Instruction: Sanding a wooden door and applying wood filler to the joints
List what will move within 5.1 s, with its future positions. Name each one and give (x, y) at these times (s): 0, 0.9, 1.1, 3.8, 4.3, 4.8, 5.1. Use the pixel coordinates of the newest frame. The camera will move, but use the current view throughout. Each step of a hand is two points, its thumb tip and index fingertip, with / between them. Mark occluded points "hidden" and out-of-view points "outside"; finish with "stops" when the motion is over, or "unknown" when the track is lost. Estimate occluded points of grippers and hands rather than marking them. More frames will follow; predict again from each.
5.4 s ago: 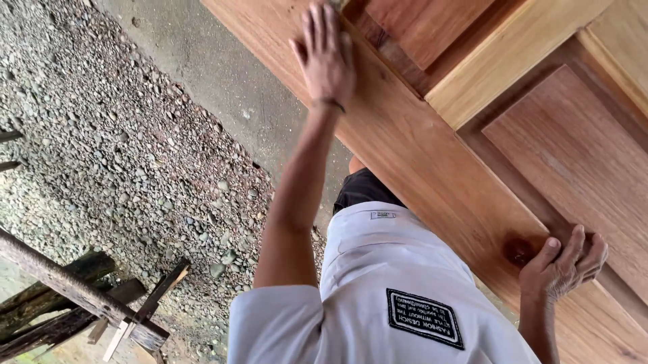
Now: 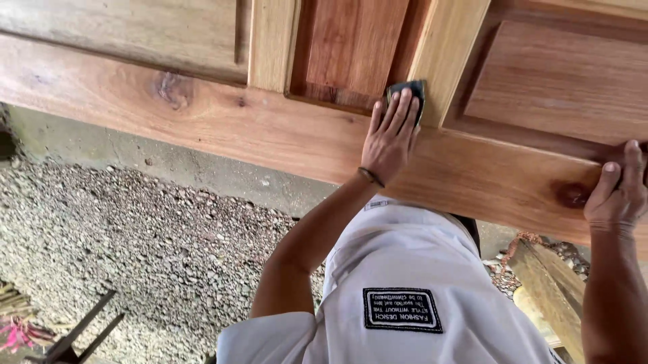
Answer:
dark folded sandpaper: (407, 99) (460, 27) (439, 98) (433, 49) (449, 11) (460, 53) (460, 63)
left hand: (421, 124)/(418, 96) (470, 63)/(484, 24) (451, 124)/(466, 95) (433, 74)/(439, 45) (452, 41)/(464, 7) (456, 70)/(477, 53) (465, 100)/(462, 79)
right hand: (614, 167)/(635, 145) (630, 169)/outside (633, 165)/outside unknown

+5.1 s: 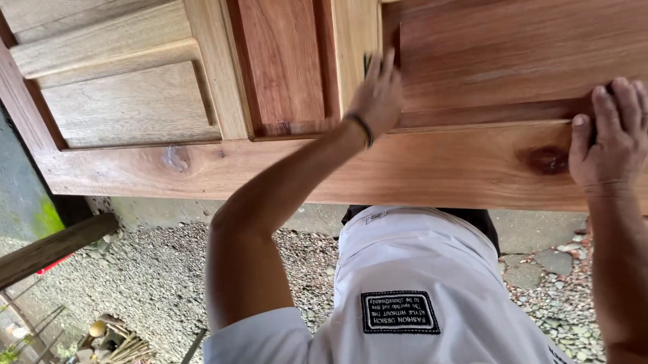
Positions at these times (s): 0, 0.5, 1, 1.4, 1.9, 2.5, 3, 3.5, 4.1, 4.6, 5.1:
dark folded sandpaper: (376, 67) (371, 85) (385, 95) (386, 105) (403, 112) (407, 72) (404, 56) (401, 46) (403, 42) (376, 128) (383, 125)
left hand: (393, 97)/(386, 79) (392, 99)/(396, 81) (399, 105)/(399, 95) (379, 97)/(373, 90) (413, 127)/(392, 100) (406, 89)/(391, 63) (399, 75)/(392, 47) (399, 65)/(395, 33) (391, 71)/(393, 30) (372, 144)/(375, 115) (384, 129)/(383, 106)

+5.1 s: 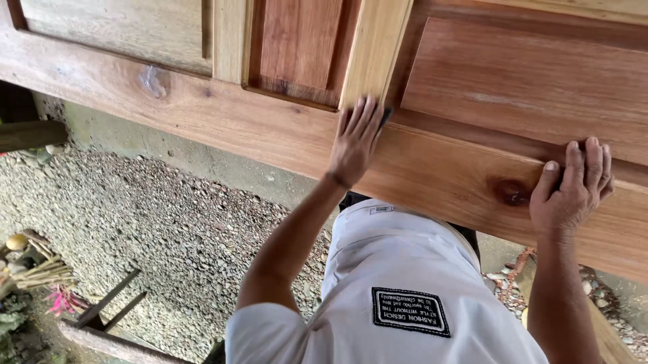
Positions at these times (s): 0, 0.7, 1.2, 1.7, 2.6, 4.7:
dark folded sandpaper: (377, 117) (363, 110) (369, 131) (363, 129) hidden hidden
left hand: (376, 122)/(383, 99) (359, 118)/(369, 97) (364, 141)/(375, 118) (357, 141)/(367, 119) outside outside

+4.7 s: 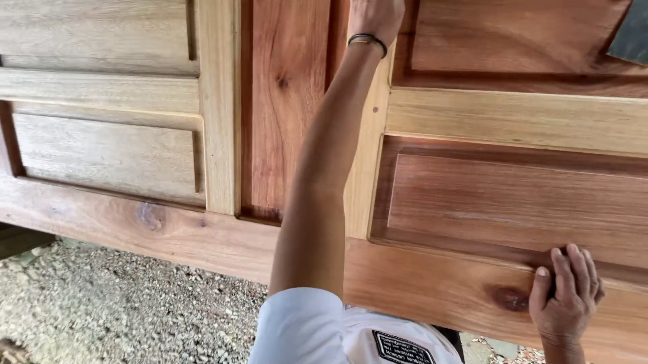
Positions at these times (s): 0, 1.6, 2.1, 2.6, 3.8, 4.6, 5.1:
dark folded sandpaper: hidden hidden hidden hidden (383, 115) (358, 243) (291, 189)
right hand: (546, 267)/(555, 252) (548, 268)/(559, 253) (549, 268)/(559, 253) (551, 267)/(561, 253) (547, 276)/(556, 261) (548, 283)/(557, 267) unknown

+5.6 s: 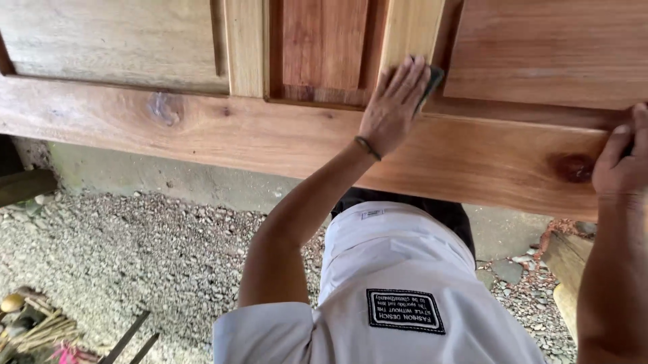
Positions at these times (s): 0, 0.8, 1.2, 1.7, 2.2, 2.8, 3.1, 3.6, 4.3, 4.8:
dark folded sandpaper: (425, 81) outside outside outside outside outside outside outside outside outside
left hand: (410, 104)/(424, 73) outside outside outside outside outside outside outside outside outside
right hand: (627, 128)/(640, 107) outside outside outside outside outside outside outside outside outside

